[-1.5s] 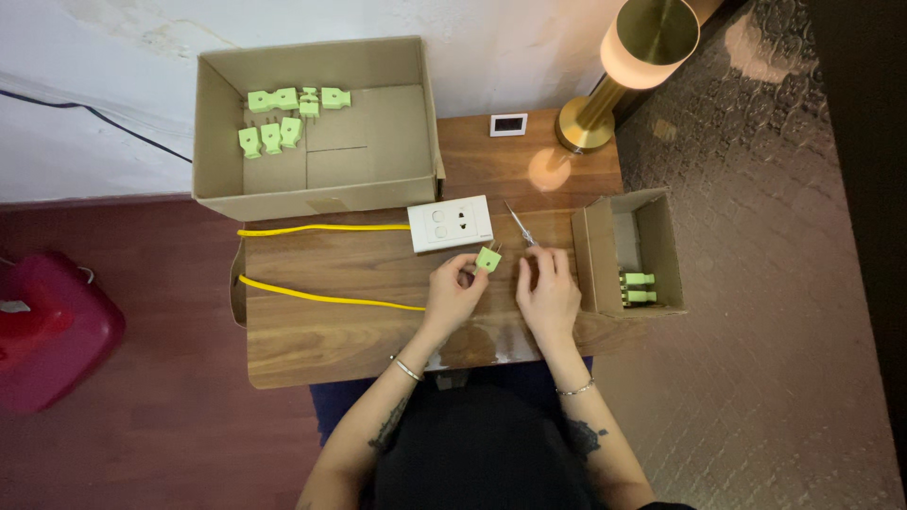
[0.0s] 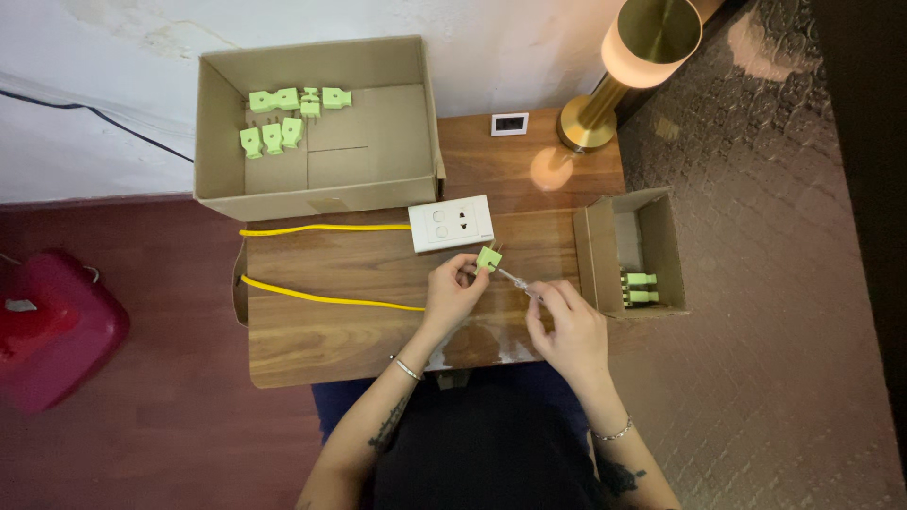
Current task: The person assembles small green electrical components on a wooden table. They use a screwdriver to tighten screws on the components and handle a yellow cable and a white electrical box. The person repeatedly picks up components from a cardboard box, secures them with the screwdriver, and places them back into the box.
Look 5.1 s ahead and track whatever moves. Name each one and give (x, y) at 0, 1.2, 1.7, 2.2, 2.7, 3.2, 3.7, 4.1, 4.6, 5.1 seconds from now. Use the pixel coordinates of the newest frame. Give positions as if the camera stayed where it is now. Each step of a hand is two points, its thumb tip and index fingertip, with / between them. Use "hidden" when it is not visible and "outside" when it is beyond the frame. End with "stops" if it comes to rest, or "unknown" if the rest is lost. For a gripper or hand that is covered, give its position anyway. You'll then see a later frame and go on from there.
right hand: (537, 304)/(528, 294) (529, 295)/(537, 290) (530, 292)/(533, 274) (528, 297)/(530, 280) (528, 290)/(535, 278) (530, 290)/(535, 288) (531, 288)/(538, 270) (531, 290)/(536, 274) (527, 289)/(533, 276) (528, 292)/(527, 279)

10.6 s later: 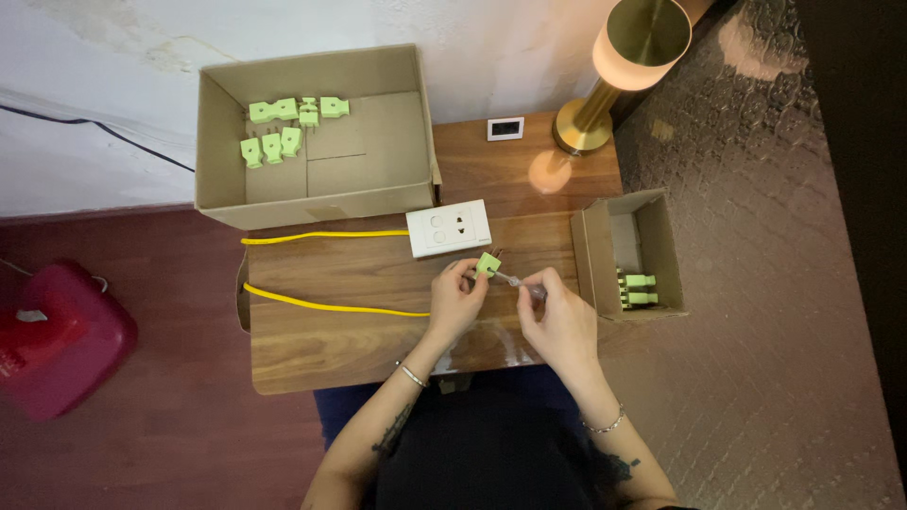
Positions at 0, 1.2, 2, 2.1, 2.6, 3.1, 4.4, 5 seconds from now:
light green plug: (488, 265) (489, 265) (487, 269) (481, 271) (469, 217) stops
clear-handled screwdriver: (519, 283) (529, 249) stops
yellow cable: (326, 307) (325, 307) (323, 310) (322, 310) (326, 268) (326, 262) stops
left hand: (482, 276)/(482, 265) (485, 277)/(484, 266) (488, 284)/(483, 273) (480, 282)/(477, 266) (454, 275)/(459, 266) (447, 240)/(426, 217) (446, 240)/(431, 217) (447, 239)/(437, 219)
right hand: (523, 295)/(528, 289) (527, 266)/(537, 265) (493, 281)/(483, 268) (491, 275)/(480, 264) (461, 227)/(461, 211) stops

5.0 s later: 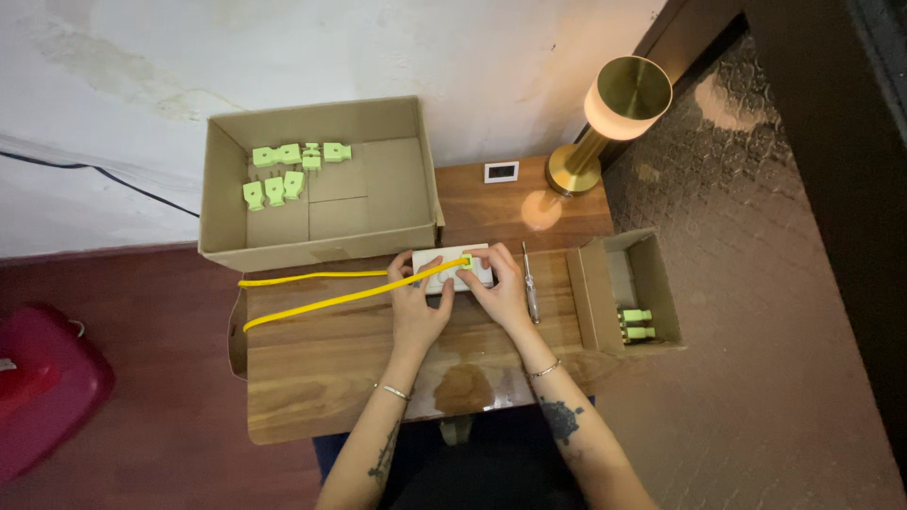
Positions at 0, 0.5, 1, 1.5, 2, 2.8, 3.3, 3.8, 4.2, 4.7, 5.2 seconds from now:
left hand: (449, 280)/(440, 260) (451, 283)/(441, 264) (453, 283)/(440, 264) (455, 280)/(441, 265) (442, 279)/(438, 264) (440, 273)/(423, 256) (440, 275)/(419, 257) (440, 274)/(424, 257) (436, 276)/(424, 256) (437, 275)/(431, 259) (455, 283)/(437, 258)

